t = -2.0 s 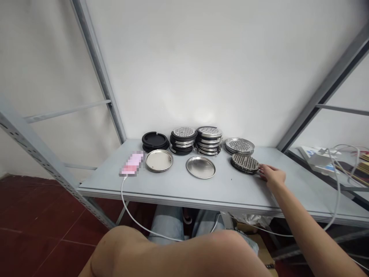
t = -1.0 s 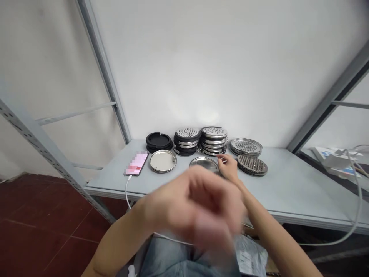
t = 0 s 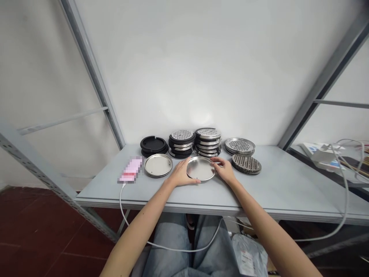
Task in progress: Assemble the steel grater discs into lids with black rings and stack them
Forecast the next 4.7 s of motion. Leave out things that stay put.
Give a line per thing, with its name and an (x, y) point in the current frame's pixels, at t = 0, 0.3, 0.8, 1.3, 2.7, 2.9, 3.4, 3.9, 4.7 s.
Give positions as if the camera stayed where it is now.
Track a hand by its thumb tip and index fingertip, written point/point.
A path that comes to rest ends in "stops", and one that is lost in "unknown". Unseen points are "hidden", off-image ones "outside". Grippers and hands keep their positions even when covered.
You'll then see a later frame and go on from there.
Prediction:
plain steel lid: (201, 168) (200, 168) (200, 172) (200, 174) hidden (159, 162) stops
left hand: (200, 184)/(192, 156) (200, 182)/(192, 156) (199, 190)/(194, 158) (200, 192)/(196, 160) unknown

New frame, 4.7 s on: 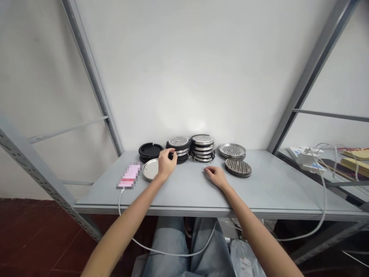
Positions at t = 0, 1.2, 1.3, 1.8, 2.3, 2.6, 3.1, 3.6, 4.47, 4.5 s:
black ring base: (178, 144) (178, 144) (178, 140) (196, 169) (197, 176) (194, 176) stops
perforated steel grater disc: (178, 141) (178, 140) (178, 137) (196, 164) (197, 173) (195, 173) stops
left hand: (175, 153)/(176, 151) (176, 145)/(180, 144) (175, 142)/(179, 140) (181, 172)/(190, 169) (184, 178)/(192, 174) (178, 178)/(189, 172) (178, 178)/(187, 172) (189, 186)/(188, 169) stops
right hand: (206, 169)/(204, 171) (206, 169)/(203, 171) (206, 169)/(203, 171) (213, 160)/(206, 165) (205, 171)/(204, 167) (204, 172)/(202, 168) (199, 187)/(198, 169) (198, 186)/(197, 169) stops

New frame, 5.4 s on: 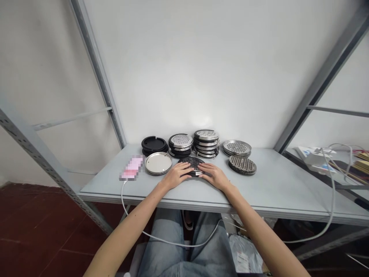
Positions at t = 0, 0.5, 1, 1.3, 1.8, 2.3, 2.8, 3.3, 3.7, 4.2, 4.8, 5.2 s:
black ring base: (193, 168) (193, 169) (192, 168) (193, 170) (193, 168) (193, 166) (192, 168) (192, 166) (189, 165) (187, 167) (182, 166) (187, 164)
perforated steel grater disc: (194, 165) (194, 167) (195, 165) (196, 166) (197, 164) (198, 162) (198, 164) (198, 163) (205, 160) (207, 161) (203, 165) (205, 171)
left hand: (191, 177)/(194, 169) (191, 179)/(194, 172) (190, 177)/(194, 169) (191, 178)/(194, 171) (191, 176)/(191, 167) (188, 173)/(188, 166) (190, 176)/(191, 170) (189, 174)/(190, 168) (184, 169)/(185, 164) (175, 165)/(179, 161) (178, 168)/(179, 163) (192, 174)/(190, 168)
right hand: (200, 176)/(196, 166) (199, 181)/(198, 167) (203, 176)/(201, 166) (202, 179)/(201, 166) (206, 172)/(204, 165) (208, 170)/(206, 162) (204, 175)/(203, 165) (206, 171)/(203, 163) (214, 166)/(212, 159) (215, 165)/(215, 158) (205, 176)/(203, 172) (206, 173)/(206, 158)

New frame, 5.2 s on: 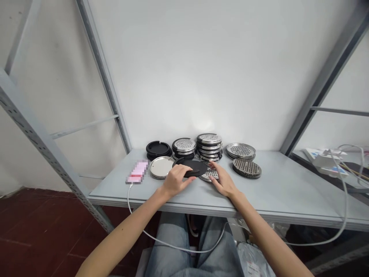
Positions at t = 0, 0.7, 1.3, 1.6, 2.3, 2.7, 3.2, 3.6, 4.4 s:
black ring base: (191, 168) (208, 172) (160, 139) (156, 135) (162, 141) (162, 143) (163, 142) (162, 144) (160, 144)
left hand: (195, 177)/(193, 171) (196, 181)/(204, 173) (166, 148)/(164, 145) (162, 133)/(159, 137) (172, 141)/(168, 143) (174, 141)/(170, 143) (173, 140)/(172, 140) (172, 140)/(170, 141) (171, 142)/(169, 143)
right hand: (209, 176)/(210, 161) (219, 172)/(213, 165) (224, 166)/(226, 156) (223, 166)/(222, 158) (221, 166)/(219, 161) (218, 167)/(216, 165) stops

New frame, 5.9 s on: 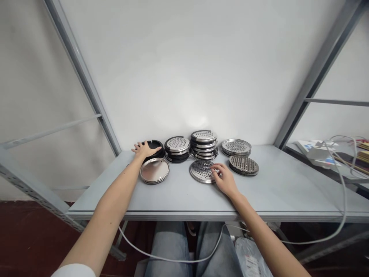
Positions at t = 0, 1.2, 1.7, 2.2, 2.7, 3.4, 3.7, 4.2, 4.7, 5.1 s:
left hand: (160, 148)/(145, 142) (160, 148)/(150, 148) (148, 157)/(150, 150) (151, 153)/(154, 150) (145, 157)/(149, 152) (154, 149)/(143, 144) (155, 150)/(147, 146) (155, 150)/(151, 152) (149, 144)/(146, 147) (174, 164)/(176, 165)

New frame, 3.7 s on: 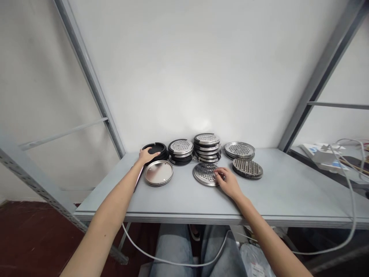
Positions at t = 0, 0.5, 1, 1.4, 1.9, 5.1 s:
left hand: (159, 152)/(151, 148) (158, 152)/(155, 154) (153, 146)/(150, 149) (178, 166)/(180, 167) (199, 194)/(195, 171) (197, 192)/(194, 178)
right hand: (216, 173)/(213, 173) (216, 173)/(214, 173) (216, 173)/(213, 173) (215, 174)/(213, 171) (204, 191)/(206, 169) unknown

